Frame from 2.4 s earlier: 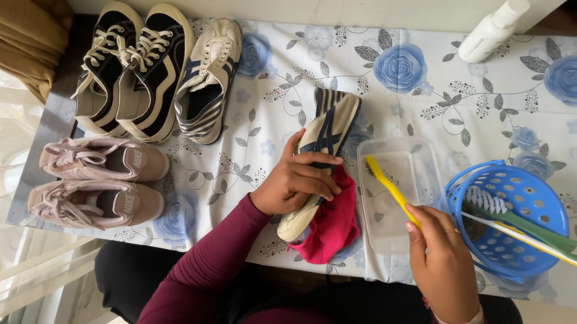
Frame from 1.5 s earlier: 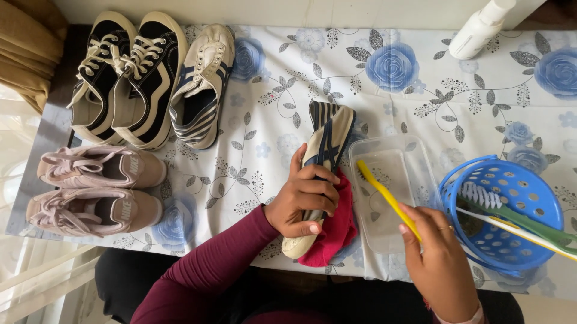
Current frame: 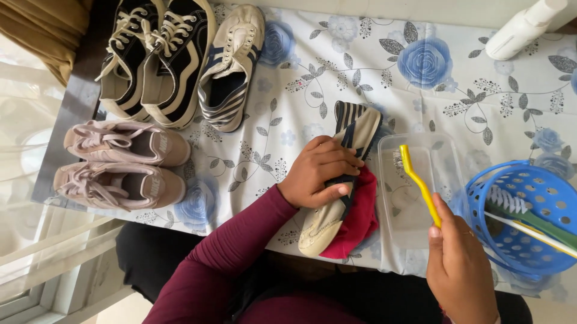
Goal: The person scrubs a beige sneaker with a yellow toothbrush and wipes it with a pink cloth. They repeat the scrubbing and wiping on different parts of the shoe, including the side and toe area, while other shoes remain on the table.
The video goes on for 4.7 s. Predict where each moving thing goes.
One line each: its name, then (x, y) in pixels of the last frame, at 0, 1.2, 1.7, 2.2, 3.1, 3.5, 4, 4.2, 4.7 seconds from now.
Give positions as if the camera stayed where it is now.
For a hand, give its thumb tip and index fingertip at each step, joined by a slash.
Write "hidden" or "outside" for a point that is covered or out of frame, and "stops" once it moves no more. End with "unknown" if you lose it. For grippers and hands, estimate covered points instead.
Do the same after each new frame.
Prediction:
beige sneaker with navy stripes: (343, 177) (316, 166) (315, 165) (315, 165) stops
yellow toothbrush: (423, 188) (361, 191) (354, 179) (352, 180) (351, 137) (351, 148) (352, 147) (351, 124) (351, 141)
left hand: (347, 188)/(358, 174) (342, 198)/(325, 142) (345, 201)/(324, 140) (342, 199)/(324, 139) (344, 194)/(329, 140) (342, 194)/(329, 139) (346, 198)/(329, 139) stops
right hand: (434, 232)/(438, 195) (360, 222)/(362, 186) (363, 224)/(354, 176) (360, 226)/(346, 177) (363, 178)/(348, 133) (365, 188)/(347, 147) (364, 189)/(350, 143) (361, 162)/(349, 120) (361, 179)/(349, 136)

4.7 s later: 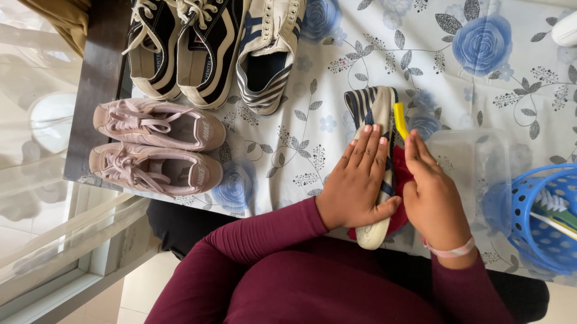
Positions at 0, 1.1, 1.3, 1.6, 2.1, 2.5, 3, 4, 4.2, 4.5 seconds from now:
yellow toothbrush: (408, 141) (412, 126) (412, 144) (418, 133) (415, 172) (411, 178) (412, 177) (413, 178) (414, 188) (414, 185)
right hand: (414, 181)/(407, 136) (417, 167)/(415, 125) (415, 187)/(413, 143) (423, 174)/(421, 129) (422, 213)/(415, 170) (415, 222)/(409, 177) (421, 222)/(410, 175) (416, 215)/(414, 175) (419, 232)/(414, 186) (418, 225)/(413, 183)

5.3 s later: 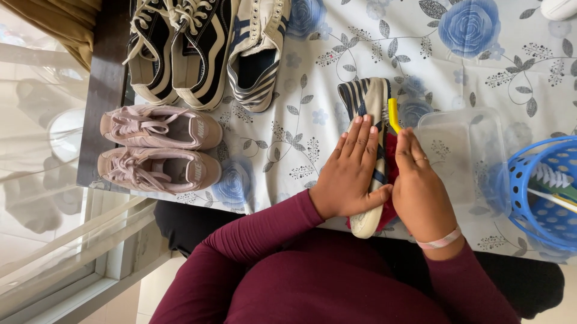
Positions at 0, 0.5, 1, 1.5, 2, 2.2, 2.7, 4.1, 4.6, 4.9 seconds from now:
beige sneaker with navy stripes: (367, 157) (366, 157) (366, 157) (366, 159) (375, 159) (374, 160) (381, 171) (381, 175) stops
yellow toothbrush: (400, 135) (401, 132) (403, 151) (415, 120) (453, 171) (455, 166) (456, 169) (437, 172) (450, 169) (442, 174)
left hand: (393, 188)/(377, 128) (392, 190)/(375, 127) (391, 190)/(376, 127) (390, 194)/(376, 128) (400, 193)/(406, 151) (397, 192)/(394, 172) (388, 199)/(398, 188) (409, 201)/(397, 147) stops
right hand: (398, 176)/(402, 131) (406, 169)/(402, 128) (410, 190)/(402, 148) (416, 163)/(419, 117) (458, 205)/(457, 167) (459, 200)/(457, 163) (457, 201)/(458, 165) (443, 207)/(439, 169) (453, 204)/(453, 167) (446, 210)/(445, 170)

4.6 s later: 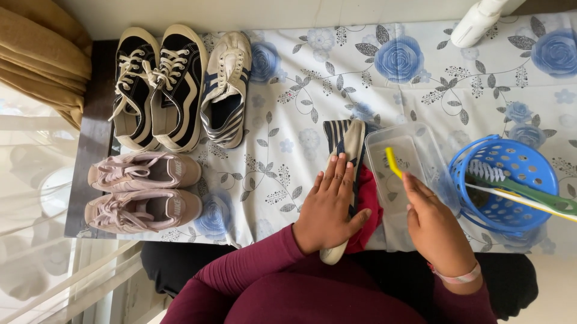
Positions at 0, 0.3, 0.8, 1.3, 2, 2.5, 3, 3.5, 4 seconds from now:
yellow toothbrush: (401, 176) (395, 182) (376, 188) (362, 171) (361, 164) (379, 123) (360, 142) (358, 134) (362, 167)
left hand: (370, 209)/(351, 163) (370, 209)/(350, 163) (361, 209)/(338, 165) (359, 205)/(338, 163) (358, 206)/(338, 164) (357, 204)/(337, 165) (355, 208)/(337, 164) (356, 207)/(338, 163) (359, 204)/(338, 162)
right hand: (410, 207)/(403, 174) (405, 213)/(397, 178) (392, 224)/(376, 184) (371, 205)/(359, 169) (373, 196)/(359, 164) (392, 153)/(381, 118) (375, 170)/(360, 142) (368, 160)/(358, 132) (371, 201)/(361, 168)

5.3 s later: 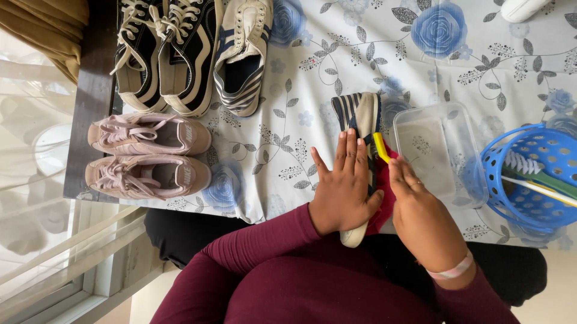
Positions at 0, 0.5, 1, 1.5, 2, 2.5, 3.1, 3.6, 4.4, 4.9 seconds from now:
yellow toothbrush: (390, 163) (395, 182) (394, 182) (392, 178) (390, 173) (393, 182) (396, 207) (399, 208) (398, 197) (400, 197)
left hand: (383, 190)/(362, 141) (384, 190)/(363, 142) (384, 189)/(362, 141) (384, 189)/(362, 142) (383, 189)/(360, 141) (384, 191)/(360, 141) (386, 204)/(360, 141) (389, 205)/(360, 140) (393, 205)/(360, 140) (389, 219)/(362, 139)
right hand: (398, 198)/(390, 160) (403, 222)/(394, 183) (404, 223)/(394, 184) (401, 219)/(393, 179) (399, 211)/(390, 174) (404, 222)/(395, 183) (418, 252)/(398, 208) (423, 251)/(399, 208) (418, 237)/(399, 197) (421, 234)/(403, 197)

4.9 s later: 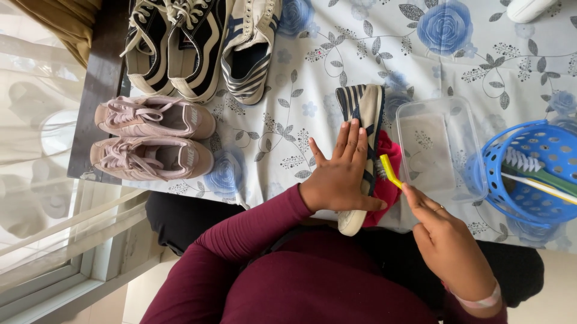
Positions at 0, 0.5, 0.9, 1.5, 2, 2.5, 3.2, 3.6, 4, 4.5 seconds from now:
yellow toothbrush: (400, 185) (400, 190) (439, 167) (436, 160) (429, 159) (410, 212) (403, 219) (404, 219) (403, 219) (405, 210)
left hand: (389, 208)/(364, 129) (384, 201)/(364, 129) (386, 196)/(370, 130) (386, 195)/(370, 130) (384, 196)/(371, 131) (384, 222)/(364, 131) (385, 225)/(365, 131) stops
right hand: (419, 223)/(403, 185) (419, 230)/(401, 188) (449, 202)/(441, 165) (445, 190)/(437, 156) (441, 192)/(430, 155) (441, 250)/(415, 210) (429, 258)/(406, 218) (433, 257)/(407, 216) (434, 257)/(406, 218) (439, 248)/(407, 208)

